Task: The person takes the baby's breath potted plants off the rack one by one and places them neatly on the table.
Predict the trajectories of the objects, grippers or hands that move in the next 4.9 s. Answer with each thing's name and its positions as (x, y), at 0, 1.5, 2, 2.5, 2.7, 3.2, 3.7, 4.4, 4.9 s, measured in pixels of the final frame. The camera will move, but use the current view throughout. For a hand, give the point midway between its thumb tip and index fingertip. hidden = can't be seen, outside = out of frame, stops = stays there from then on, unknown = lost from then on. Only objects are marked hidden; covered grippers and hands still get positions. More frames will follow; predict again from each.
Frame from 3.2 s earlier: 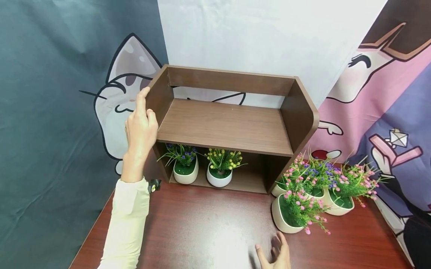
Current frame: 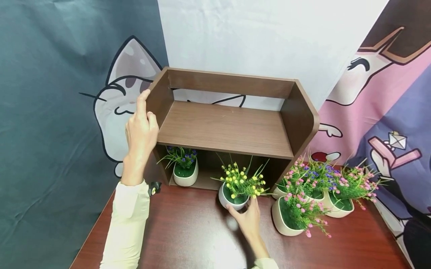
yellow-flowered plant in round white pot: (236, 191) hidden hidden hidden (331, 232) (329, 225) (329, 222) (327, 224) (326, 226)

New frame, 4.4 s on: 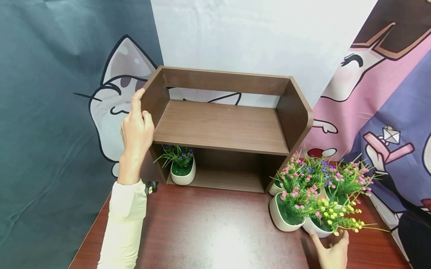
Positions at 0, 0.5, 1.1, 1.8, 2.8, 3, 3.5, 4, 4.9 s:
purple-flowered plant in cream pot: (182, 167) (182, 167) (182, 167) (182, 167) (181, 166) (181, 165) (188, 174) (201, 186) (235, 215)

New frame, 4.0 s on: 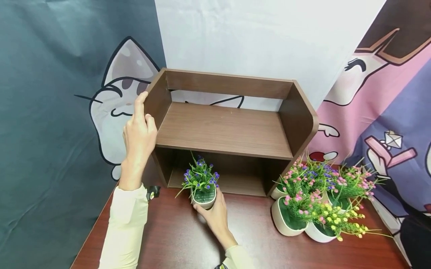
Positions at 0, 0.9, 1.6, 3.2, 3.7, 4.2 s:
purple-flowered plant in cream pot: (203, 190) (238, 220) (268, 240) hidden hidden hidden
right hand: (205, 197) (236, 228) (266, 252) unknown

